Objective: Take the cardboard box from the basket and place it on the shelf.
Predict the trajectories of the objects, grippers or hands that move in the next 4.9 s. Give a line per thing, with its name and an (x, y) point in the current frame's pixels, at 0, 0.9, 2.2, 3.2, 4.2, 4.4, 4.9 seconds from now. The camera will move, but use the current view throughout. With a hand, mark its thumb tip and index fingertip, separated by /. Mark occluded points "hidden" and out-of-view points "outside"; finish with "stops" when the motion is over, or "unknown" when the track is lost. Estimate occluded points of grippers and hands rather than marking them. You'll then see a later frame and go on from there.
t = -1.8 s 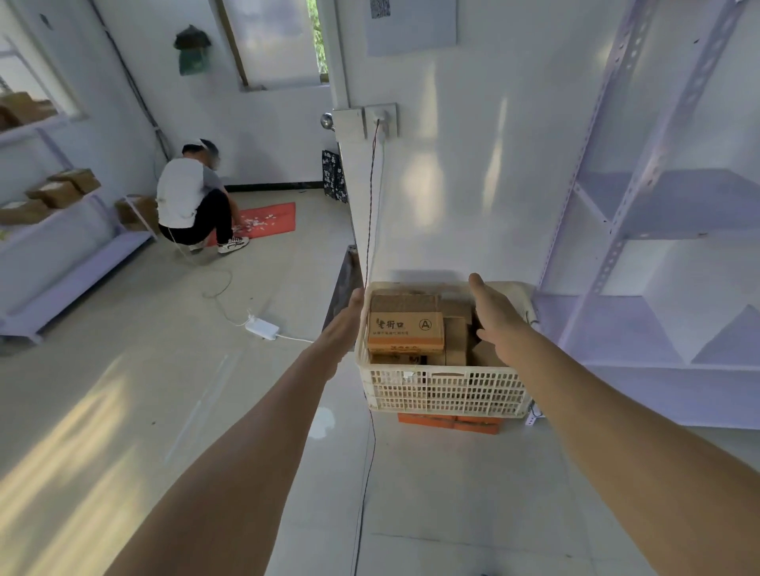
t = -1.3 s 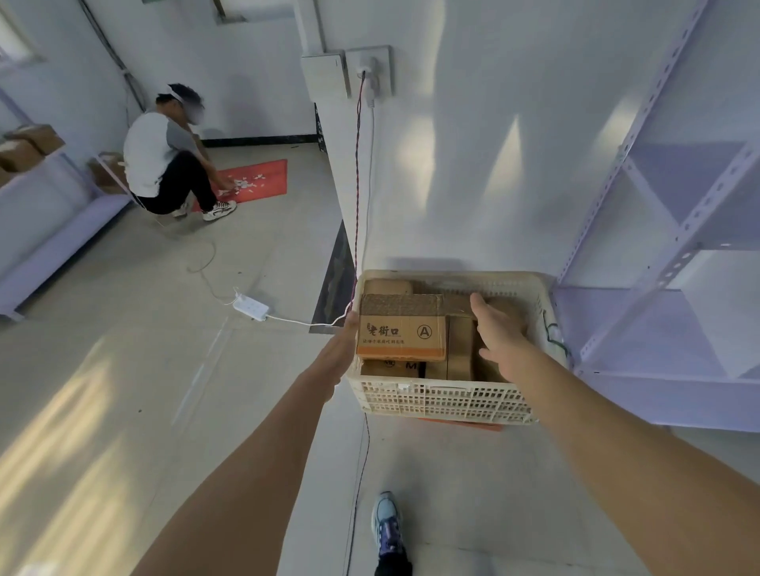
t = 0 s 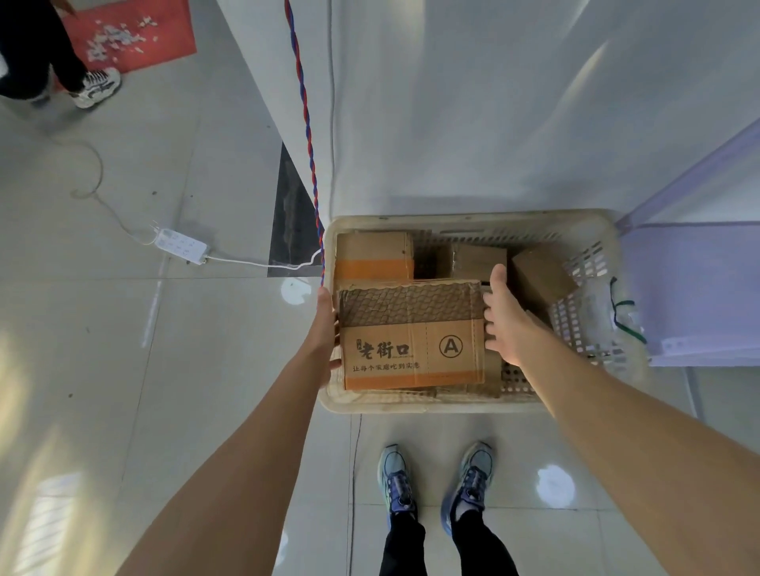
printed cardboard box with orange stripe: (411, 335) (515, 298) (577, 278) outside hidden outside outside
left hand: (325, 283)/(347, 307) (318, 233)/(409, 259) (416, 214)/(447, 249) outside unknown
right hand: (498, 264)/(480, 291) outside/(641, 235) outside unknown

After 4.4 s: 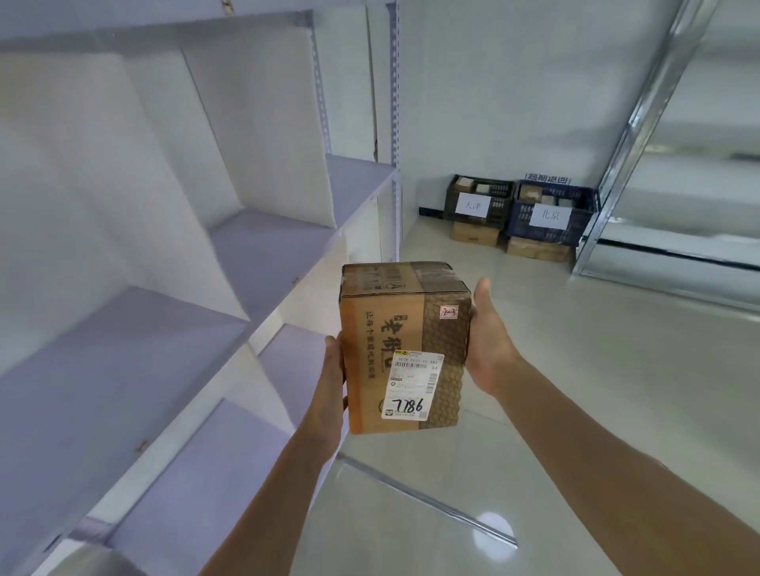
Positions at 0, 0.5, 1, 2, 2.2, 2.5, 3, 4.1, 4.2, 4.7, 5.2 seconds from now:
printed cardboard box with orange stripe: (404, 347) (445, 278) (447, 248) (388, 242) (376, 253) (368, 260) (350, 279) (318, 281) (316, 282) (314, 283) (327, 279)
left hand: (333, 343)/(374, 338) (394, 276)/(425, 276) (408, 251)/(422, 252) (373, 246)/(376, 245) (366, 262)/(365, 258) (358, 272)/(357, 271) (344, 294)/(342, 287) (317, 281)/(301, 288) (315, 284)/(301, 289) (312, 285)/(304, 290) (314, 262)/(297, 272)
right hand: (486, 280)/(428, 302) (498, 223)/(456, 245) (476, 200)/(446, 222) (400, 215)/(386, 230) (387, 226)/(374, 242) (378, 236)/(368, 249) (363, 258)/(352, 267) (325, 281)/(317, 267) (323, 281)/(315, 267) (321, 282)/(314, 267) (328, 246)/(309, 249)

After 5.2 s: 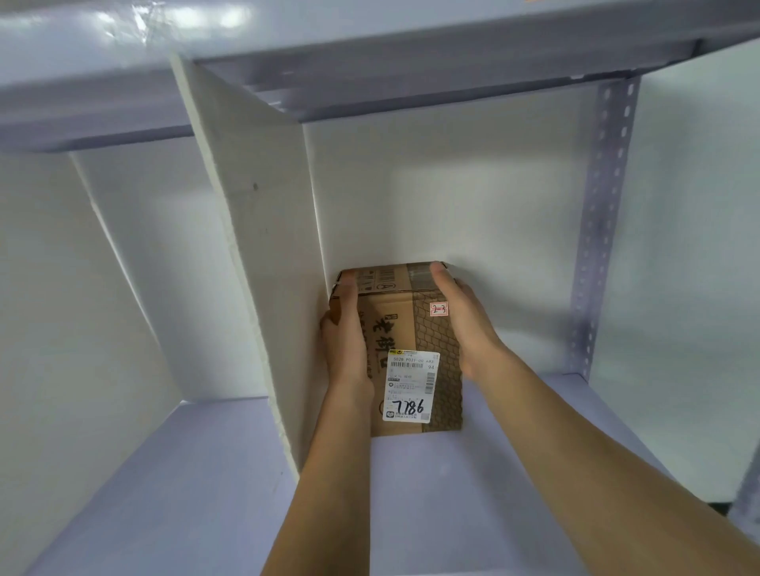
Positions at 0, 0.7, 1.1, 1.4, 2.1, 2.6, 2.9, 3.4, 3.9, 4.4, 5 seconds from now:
printed cardboard box with orange stripe: (400, 348) (399, 347) (398, 346) (396, 332) (391, 312) (391, 312) (391, 312) hidden hidden hidden hidden
left hand: (357, 271)/(357, 291) (361, 289)/(360, 302) (357, 280)/(352, 304) (329, 286)/(350, 307) (185, 15)/(290, 118) unknown
right hand: (430, 257)/(439, 273) (426, 285)/(432, 283) (433, 278)/(437, 283) (442, 249)/(441, 281) (472, 101)/(433, 111) unknown

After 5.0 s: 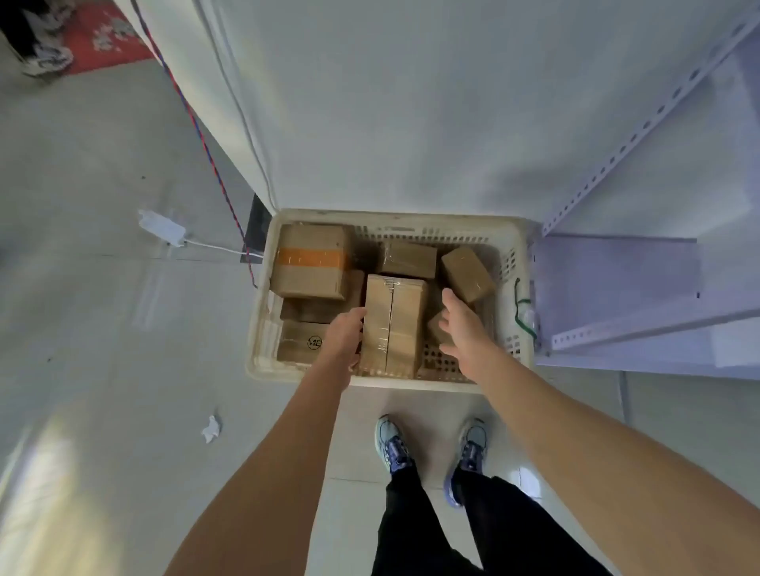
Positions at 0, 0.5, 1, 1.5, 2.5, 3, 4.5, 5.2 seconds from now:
tall plain taped cardboard box: (393, 325) (393, 325) (394, 324) (389, 315) (441, 205) (471, 208) (618, 359) outside
left hand: (363, 314)/(367, 325) (359, 289)/(361, 301) (361, 289)/(370, 306) (350, 285)/(369, 304) (335, 178)/(395, 213) (344, 143)/(399, 169) (493, 330)/(551, 270) outside
right hand: (443, 288)/(441, 298) (436, 287)/(430, 305) (436, 286)/(425, 305) (444, 286)/(422, 308) (578, 156)/(495, 199) (622, 125)/(516, 166) outside/(666, 276) outside

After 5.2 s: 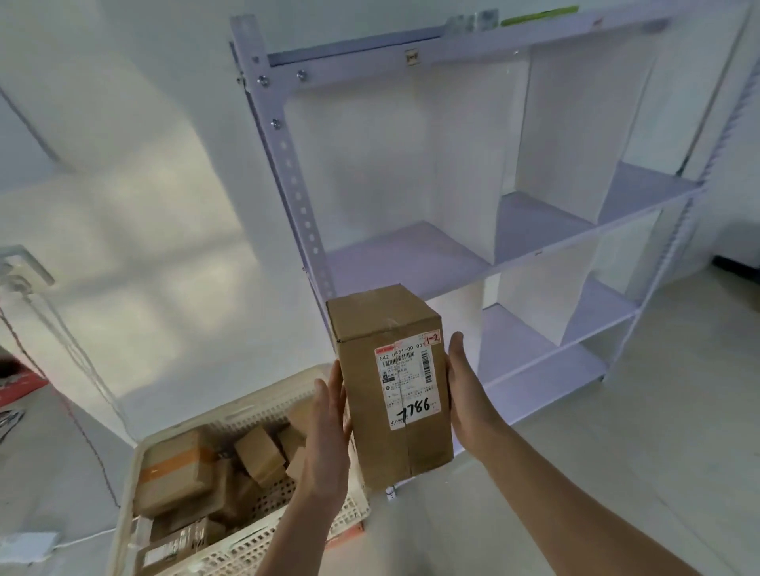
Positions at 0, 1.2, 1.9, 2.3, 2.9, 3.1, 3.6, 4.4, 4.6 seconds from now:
tall plain taped cardboard box: (392, 386) (569, 224) (537, 206) (520, 194) (478, 180) (470, 180) (461, 184) (473, 175) (470, 177)
left hand: (324, 376)/(351, 355) (547, 204)/(563, 204) (536, 199)/(544, 195) (534, 175)/(510, 190) (490, 156)/(468, 169) (480, 156)/(464, 166) (472, 157)/(455, 174) (467, 135)/(468, 140) (462, 141)/(467, 147)
right hand: (456, 340)/(408, 352) (644, 180)/(593, 192) (607, 169)/(568, 180) (574, 166)/(539, 176) (509, 163)/(490, 168) (496, 169)/(484, 167) (484, 182)/(478, 170) (499, 131)/(479, 147) (497, 130)/(476, 146)

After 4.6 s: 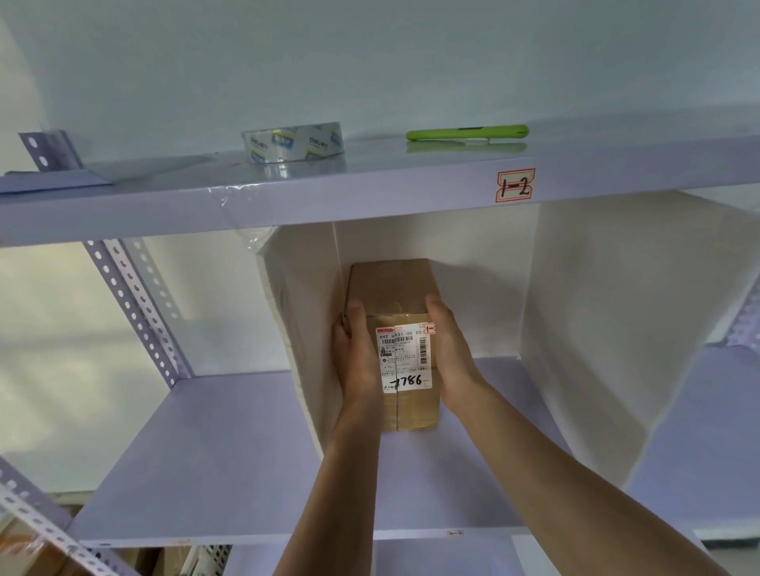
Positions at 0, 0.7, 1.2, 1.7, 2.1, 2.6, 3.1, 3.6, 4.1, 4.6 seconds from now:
left hand: (354, 301)/(367, 310) (356, 301)/(369, 309) (366, 362)/(341, 347) (368, 575)/(355, 551) outside outside outside outside outside outside
right hand: (424, 295)/(412, 301) (430, 297)/(418, 305) (457, 334)/(449, 328) (443, 487)/(436, 477) outside outside outside outside outside outside

